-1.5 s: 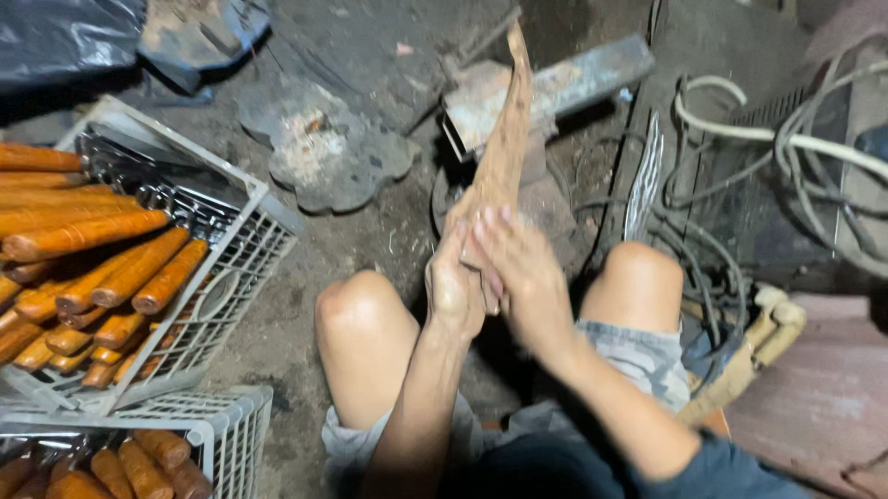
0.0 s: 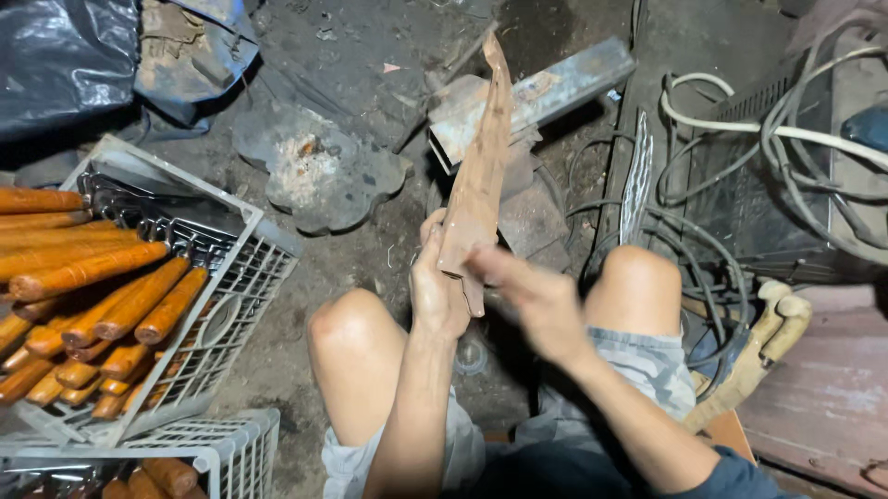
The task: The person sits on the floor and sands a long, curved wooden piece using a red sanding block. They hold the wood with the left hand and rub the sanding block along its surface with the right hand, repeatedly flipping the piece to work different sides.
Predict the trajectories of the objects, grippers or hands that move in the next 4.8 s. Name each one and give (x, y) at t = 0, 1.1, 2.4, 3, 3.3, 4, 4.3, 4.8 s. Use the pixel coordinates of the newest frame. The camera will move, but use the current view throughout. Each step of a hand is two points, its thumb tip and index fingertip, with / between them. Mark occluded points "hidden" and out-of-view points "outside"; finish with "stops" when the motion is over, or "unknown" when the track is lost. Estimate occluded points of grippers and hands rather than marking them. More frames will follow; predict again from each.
long curved wooden sheath: (481, 173) (463, 185) (470, 187) (465, 182) (469, 183) (487, 175) stops
red sanding block: hidden (479, 259) (469, 243) (474, 211) (468, 195) (451, 261) (456, 274) (479, 209)
left hand: (431, 227)/(451, 207) (402, 238)/(447, 234) (406, 247)/(444, 247) (404, 250)/(445, 255) (407, 253)/(447, 258) (460, 268)/(456, 252) (465, 264)/(465, 238) (446, 279)/(444, 251)
right hand: (500, 278)/(482, 250) (471, 265)/(449, 233) (490, 253)/(457, 244) (487, 238)/(455, 216) (492, 228)/(452, 201) (481, 268)/(444, 250) (481, 280)/(432, 256) (493, 228)/(464, 203)

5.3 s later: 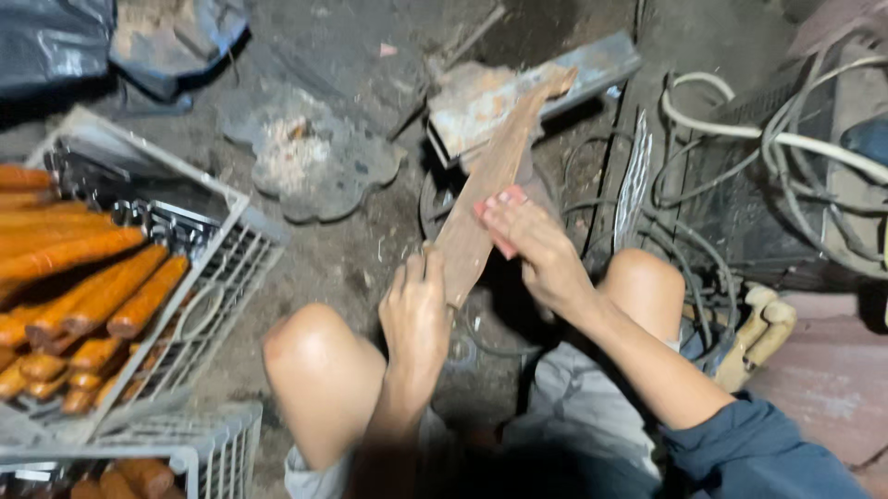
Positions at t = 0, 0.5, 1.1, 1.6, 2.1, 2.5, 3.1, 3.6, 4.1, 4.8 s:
long curved wooden sheath: (493, 180) (478, 181) (483, 182) (489, 167) (481, 166) (483, 166) (488, 169) (487, 176) stops
red sanding block: (502, 219) (506, 185) (462, 279) (489, 204) (501, 200) (494, 198) (518, 158) (461, 275) (505, 182) (482, 217)
left hand: (442, 303)/(432, 249) (426, 252)/(416, 221) (399, 231)/(422, 212) (397, 237)/(417, 231) (394, 238)/(414, 227) (396, 235)/(415, 226) (393, 242)/(413, 234) (390, 232)/(407, 228) (395, 250)/(414, 239) (389, 251)/(412, 241)
right hand: (513, 246)/(489, 222) (516, 225)/(505, 177) (471, 284)/(450, 259) (496, 237)/(475, 211) (496, 230)/(478, 207) (498, 234)/(481, 201) (505, 197)/(502, 164) (483, 257)/(463, 233) (492, 219)/(478, 194) (492, 248)/(475, 222)

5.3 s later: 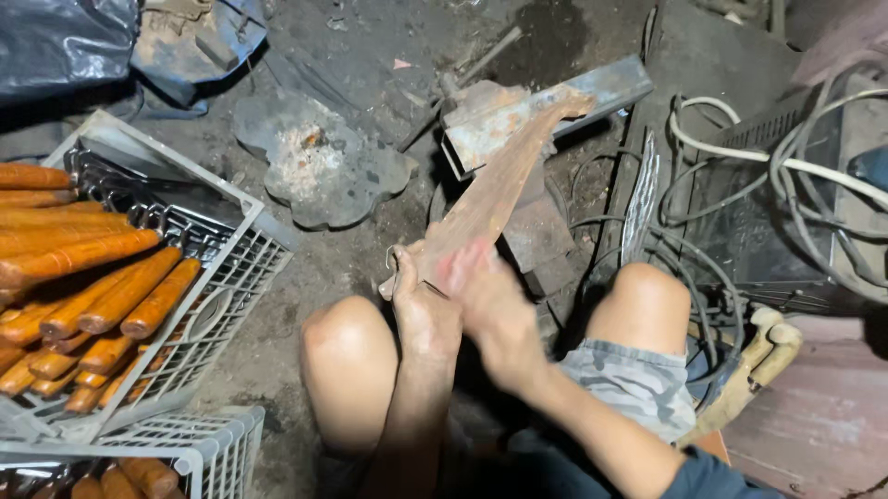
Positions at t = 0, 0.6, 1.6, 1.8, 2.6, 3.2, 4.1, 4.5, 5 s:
long curved wooden sheath: (494, 191) (489, 192) (505, 202) (509, 197) (508, 200) (515, 198) (516, 208) (557, 84) (526, 44)
red sanding block: (465, 269) (506, 183) (509, 172) (475, 252) (516, 166) (469, 266) (508, 233) (567, 204) (551, 306)
left hand: (397, 251)/(434, 231) (395, 256)/(421, 246) (451, 260)/(461, 225) (455, 254)/(459, 216) (441, 227)/(475, 220) (457, 239)/(486, 229) (476, 237)/(509, 228) (497, 186)/(545, 174) (449, 117)/(558, 82)
right hand: (495, 278)/(473, 247) (516, 217)/(503, 193) (508, 221)/(495, 188) (477, 270)/(467, 235) (514, 198)/(513, 155) (481, 290)/(456, 274) (508, 260)/(502, 222) (528, 296)/(554, 232) (526, 341)/(538, 297)

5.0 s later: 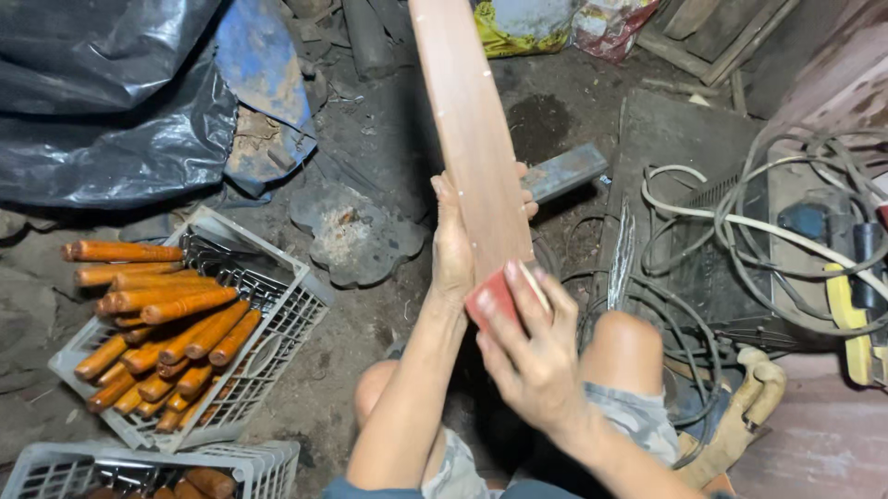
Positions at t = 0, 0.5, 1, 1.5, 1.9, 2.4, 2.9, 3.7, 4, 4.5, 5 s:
long curved wooden sheath: (475, 139) (427, 143) (424, 121) (450, 120) (438, 132) (471, 124) (453, 138) (447, 129) (457, 131) (480, 142) (454, 131)
red sanding block: (502, 298) (461, 236) (467, 270) (484, 221) (466, 249) (481, 173) (462, 257) (466, 230) (464, 232) (472, 168) (464, 224)
left hand: (430, 181)/(501, 157) (397, 180)/(469, 171) (394, 156)/(463, 149) (416, 167)/(474, 162) (415, 170)/(463, 163) (440, 172)/(484, 162) (426, 165)/(476, 161) (413, 137)/(469, 128) (430, 152)/(481, 149) (446, 169)/(478, 158) (426, 157)/(472, 151)
right hand: (489, 325)/(490, 289) (450, 266)/(437, 234) (456, 295)/(452, 255) (500, 249)/(472, 203) (457, 265)/(451, 221) (484, 220)/(479, 180) (455, 276)/(447, 228) (467, 246)/(454, 206) (463, 242)/(454, 206) (479, 214)/(471, 181) (467, 235)/(454, 200)

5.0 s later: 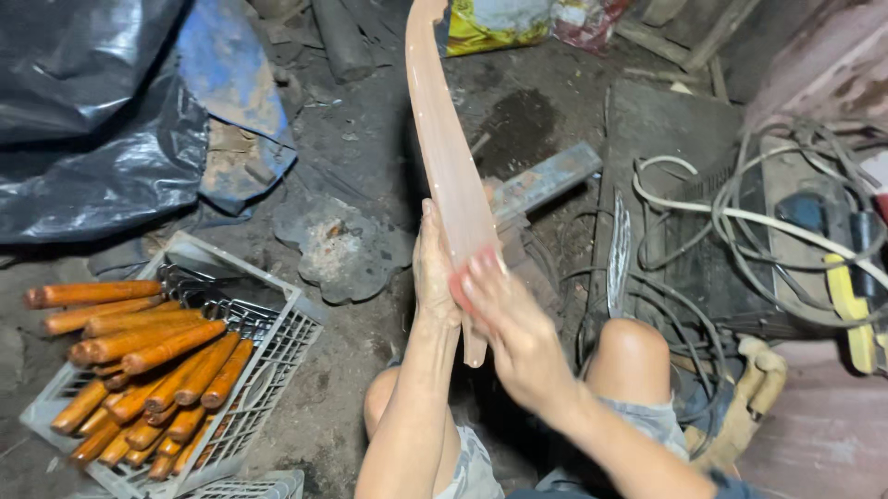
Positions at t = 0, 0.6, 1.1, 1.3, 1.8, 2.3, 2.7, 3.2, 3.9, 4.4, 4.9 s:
long curved wooden sheath: (452, 173) (426, 177) (433, 169) (421, 167) (458, 154) (375, 166) (407, 151) (433, 151) (447, 167) (478, 192) (464, 207)
red sanding block: (476, 284) (489, 284) (464, 241) (484, 300) (486, 296) (488, 292) (475, 247) (479, 277) (479, 279) (482, 180) (472, 215)
left hand: (424, 206)/(472, 192) (414, 205)/(430, 185) (426, 196)/(430, 186) (423, 197)/(429, 190) (466, 206)/(471, 189) (400, 199)/(444, 188) (384, 207)/(455, 203) (407, 196)/(484, 200) (410, 194)/(487, 195) (443, 216)/(480, 194) (434, 214)/(480, 190)
right hand: (480, 295)/(464, 260) (511, 328)/(498, 290) (482, 296)/(469, 250) (487, 322)/(471, 276) (541, 269)/(525, 242) (487, 309)/(472, 268) (487, 304)/(466, 271) (480, 303)/(471, 265) (475, 294)/(459, 254) (477, 241)/(467, 198) (477, 268)/(469, 228)

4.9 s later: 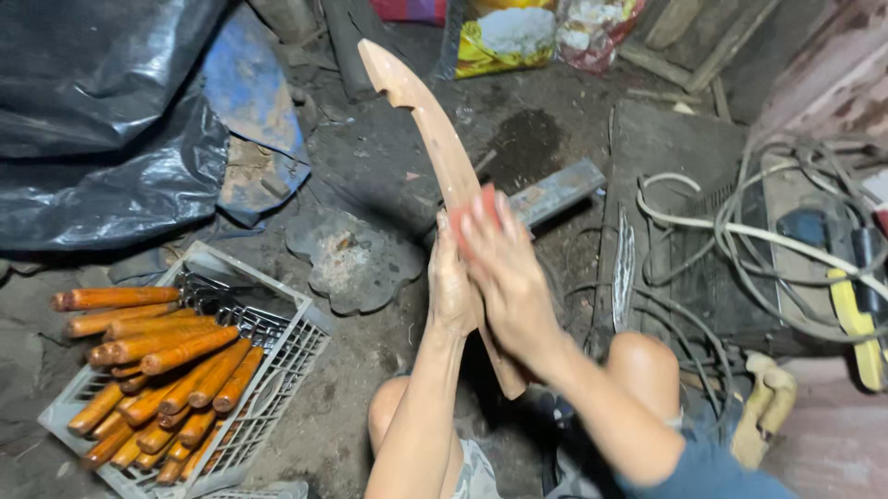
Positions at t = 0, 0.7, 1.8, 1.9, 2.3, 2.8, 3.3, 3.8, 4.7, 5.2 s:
long curved wooden sheath: (468, 215) (516, 268) (487, 311) (482, 297) (463, 327) (455, 319) (459, 313) (466, 319) (458, 320) (460, 311)
red sanding block: (476, 222) (524, 166) (512, 314) (510, 297) (481, 320) (470, 308) (477, 310) (464, 254) (458, 315) (447, 342)
left hand: (440, 222)/(483, 199) (482, 242)/(516, 222) (479, 299)/(473, 309) (481, 347)/(456, 336) (441, 396)/(449, 399) (433, 409)/(435, 410) (439, 415)/(440, 417) (443, 415)/(444, 418) (446, 408)/(442, 411) (445, 408)/(445, 413)
right hand: (481, 273)/(473, 234) (515, 232)/(510, 184) (515, 319)/(503, 302) (517, 312)/(505, 296) (479, 357)/(474, 325) (464, 322)/(456, 294) (472, 321)/(465, 292) (463, 277)/(457, 254) (461, 331)/(444, 308) (453, 351)/(437, 330)

